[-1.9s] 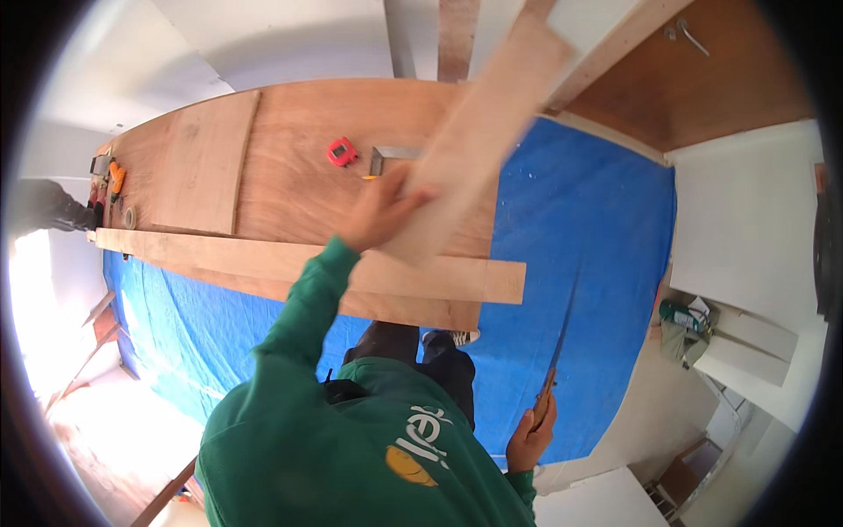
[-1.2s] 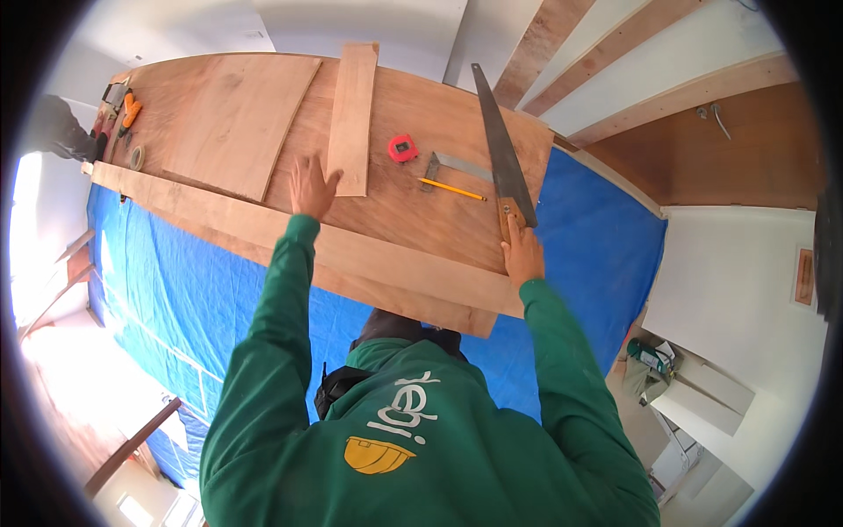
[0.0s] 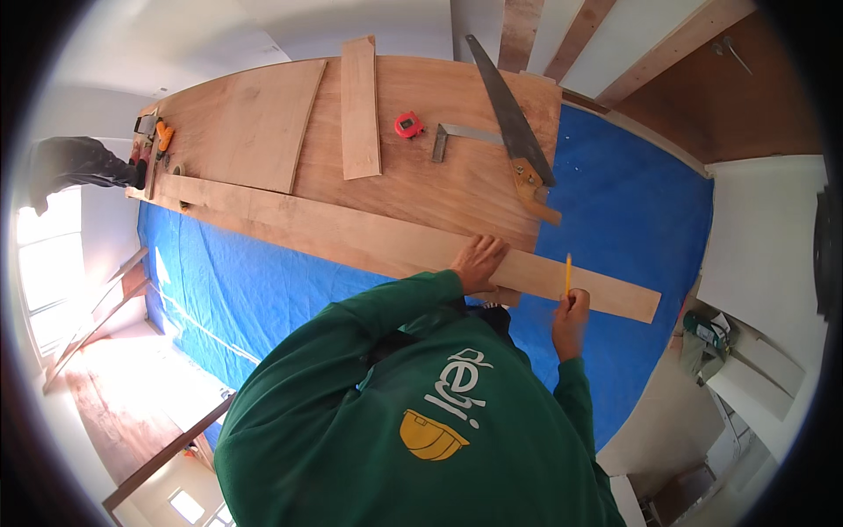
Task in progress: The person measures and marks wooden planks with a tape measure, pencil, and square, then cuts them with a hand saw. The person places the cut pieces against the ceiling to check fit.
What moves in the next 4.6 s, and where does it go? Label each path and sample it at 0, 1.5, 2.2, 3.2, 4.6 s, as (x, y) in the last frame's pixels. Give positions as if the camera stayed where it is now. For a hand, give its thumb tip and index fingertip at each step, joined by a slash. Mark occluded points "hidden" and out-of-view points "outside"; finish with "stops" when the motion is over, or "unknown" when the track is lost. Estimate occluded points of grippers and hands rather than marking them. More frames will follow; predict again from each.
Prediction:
long plywood plank: (362, 235) (399, 234) stops
red tape measure: (407, 125) (525, 279) (454, 244) (439, 239) (441, 240)
yellow pencil: (568, 279) (641, 321) (672, 301) (581, 270) (580, 285)
left hand: (493, 291)/(507, 247) (527, 289)/(524, 272) (450, 241)/(441, 235) stops
right hand: (564, 297)/(566, 295) (585, 296)/(582, 296) (645, 286)/(643, 285) (546, 251)/(544, 253) (551, 258)/(546, 259)

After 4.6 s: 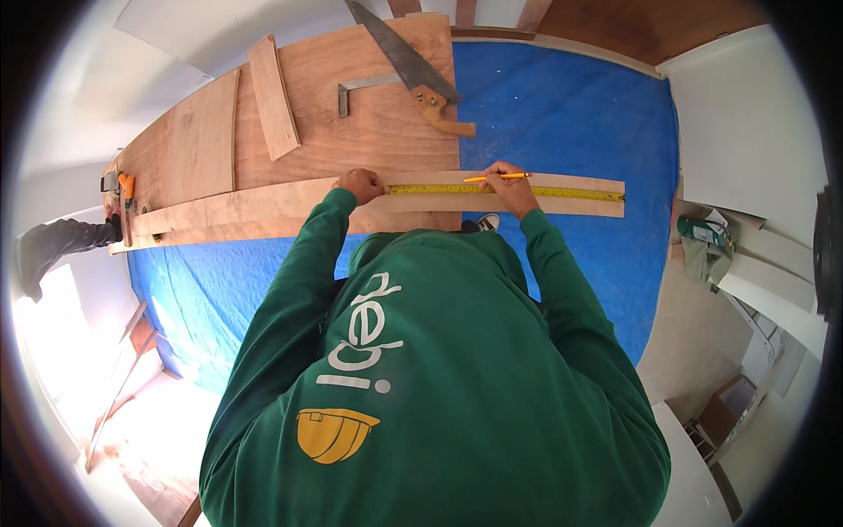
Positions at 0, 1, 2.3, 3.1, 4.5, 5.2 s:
red tape measure: (375, 190) (375, 187) (295, 162) stops
yellow pencil: (497, 177) (498, 176) (423, 164) (456, 239) (508, 291) (502, 277)
metal try square: (361, 84) (361, 84) (361, 84) (413, 174) (451, 191) (461, 191)
left hand: (385, 190)/(375, 189) (385, 189)/(375, 187) (353, 129)/(342, 112) (407, 203)/(414, 197) (443, 172)/(444, 158) (451, 169)/(451, 155)
right hand: (486, 175)/(482, 178) (488, 172)/(484, 177) (419, 163)/(430, 167) (442, 217)/(435, 229) (522, 275)/(504, 288) (498, 270)/(493, 263)

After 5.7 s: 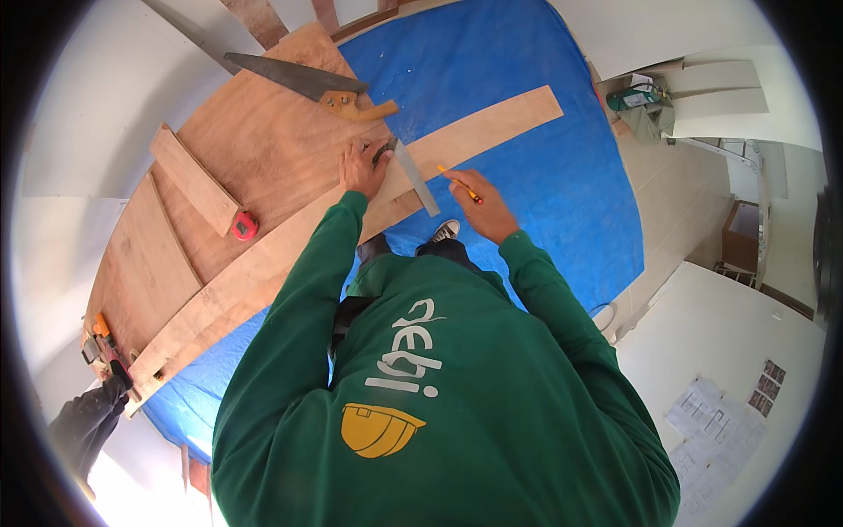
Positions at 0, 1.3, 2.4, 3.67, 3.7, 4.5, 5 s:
long plywood plank: (316, 223) (316, 223) (310, 235) (353, 202) (353, 204) (351, 200) (362, 225)
hand saw with wooden handle: (314, 84) (314, 84) (346, 72) (491, 199) (494, 203) (447, 144) (439, 134)
yellow pencil: (460, 184) (398, 169) (250, 181) stops
metal try square: (410, 167) (311, 150) (256, 156) stops
left hand: (389, 153)/(384, 141) (294, 155)/(282, 148) (366, 222)/(348, 178) (427, 141)/(417, 153) (427, 142)/(417, 155) (426, 137)/(416, 139) (372, 161)/(352, 145)
right hand: (453, 187)/(448, 176) (398, 163)/(405, 176) (409, 110)/(419, 84) (525, 276)/(530, 250) (530, 286)/(535, 259) (476, 196)/(481, 177) (472, 182)/(476, 169)

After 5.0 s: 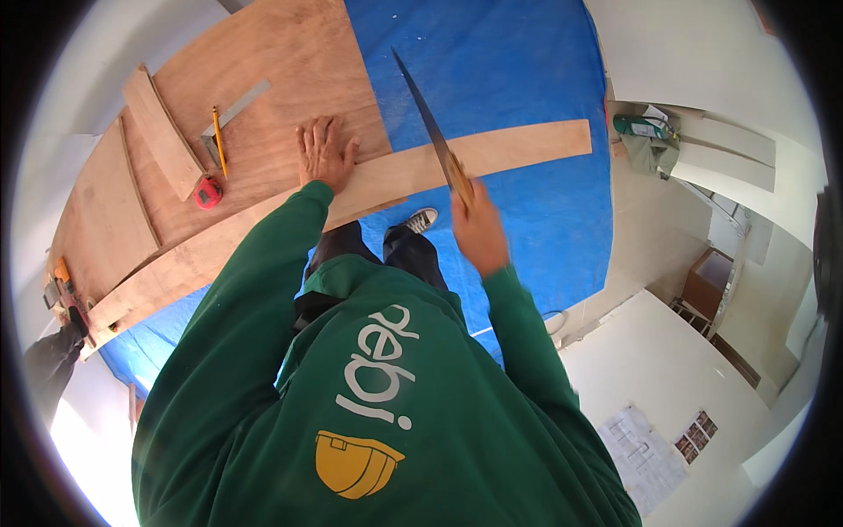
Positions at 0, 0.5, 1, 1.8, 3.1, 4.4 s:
hand saw with wooden handle: (436, 136) (476, 238) (448, 171) (471, 240) (466, 225) (453, 190)
right hand: (458, 196)/(465, 181) (504, 337)/(516, 311) (474, 250)/(483, 229) (504, 334)/(516, 308) (499, 310)/(510, 287) (480, 268)/(490, 245)

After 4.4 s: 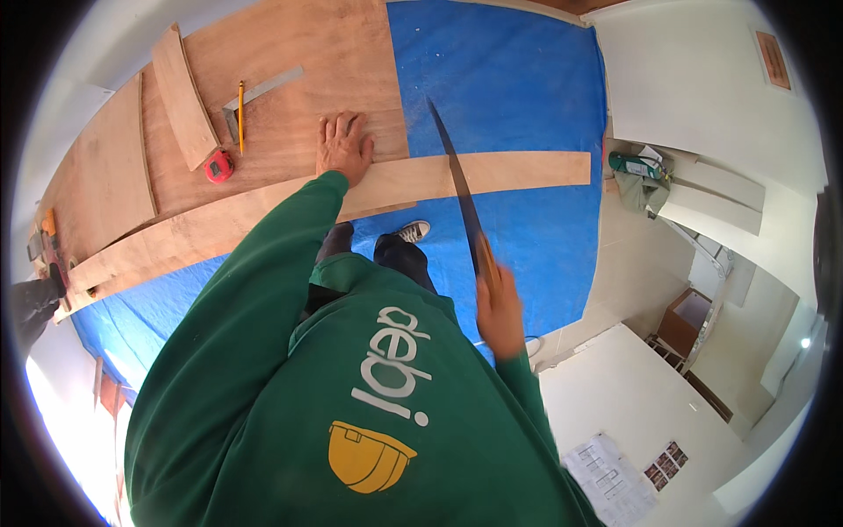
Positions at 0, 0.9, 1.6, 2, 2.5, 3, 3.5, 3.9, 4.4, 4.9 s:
hand saw with wooden handle: (465, 202) (476, 238) (468, 217) (470, 216) (455, 146) (455, 167) (482, 267) (452, 154) (454, 150) (475, 256)
right hand: (479, 279)/(491, 260) (499, 328)/(512, 307) (486, 314)/(498, 293) (489, 296)/(501, 278) (462, 197)/(473, 186) (466, 232)/(475, 220) (502, 363)/(514, 343) (464, 216)/(476, 201) (462, 209)/(473, 197) (491, 346)/(505, 326)

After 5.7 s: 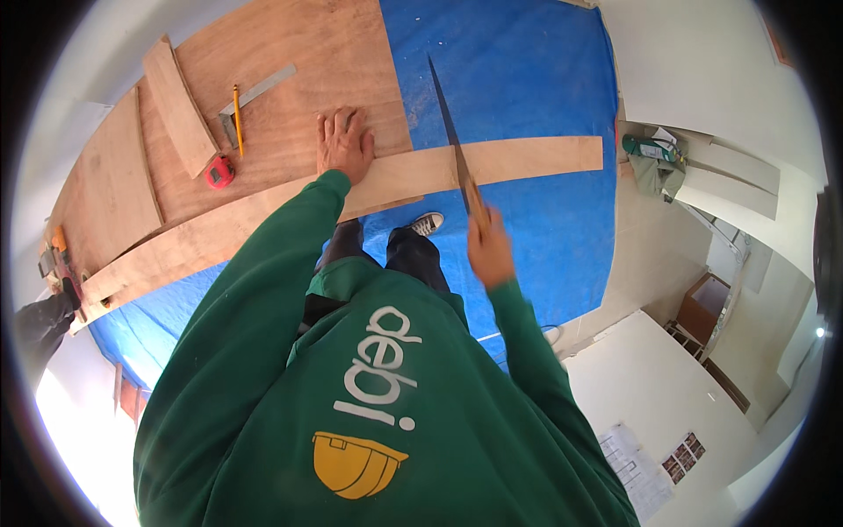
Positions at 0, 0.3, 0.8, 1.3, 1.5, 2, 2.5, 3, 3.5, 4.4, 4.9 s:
long plywood plank: (353, 187) (352, 186) (362, 189) (369, 202) (373, 204) (369, 201) (373, 198) (375, 203) (376, 206) (382, 206) (388, 205)
hand saw with wooden handle: (457, 152) (470, 198) (452, 137) (492, 263) (499, 280) (500, 293) (478, 244) (453, 152) (459, 200) (455, 169) (456, 177)
left hand: (370, 131)/(365, 108) (367, 130)/(362, 108) (368, 130)/(363, 107) (377, 127)/(373, 103) (496, 139)/(483, 102) (518, 154)/(494, 140) (516, 161)/(494, 138) (520, 164)/(497, 138) (520, 164)/(494, 141) (523, 161)/(499, 137) (523, 165)/(496, 144)
right hand: (473, 221)/(483, 208) (489, 268)/(500, 249) (462, 186)/(473, 175) (504, 354)/(517, 333) (514, 368)/(528, 346) (514, 388)/(531, 362) (485, 316)/(499, 296) (449, 208)/(461, 198) (463, 274)/(473, 261) (453, 210)/(466, 200) (456, 229)/(468, 218)

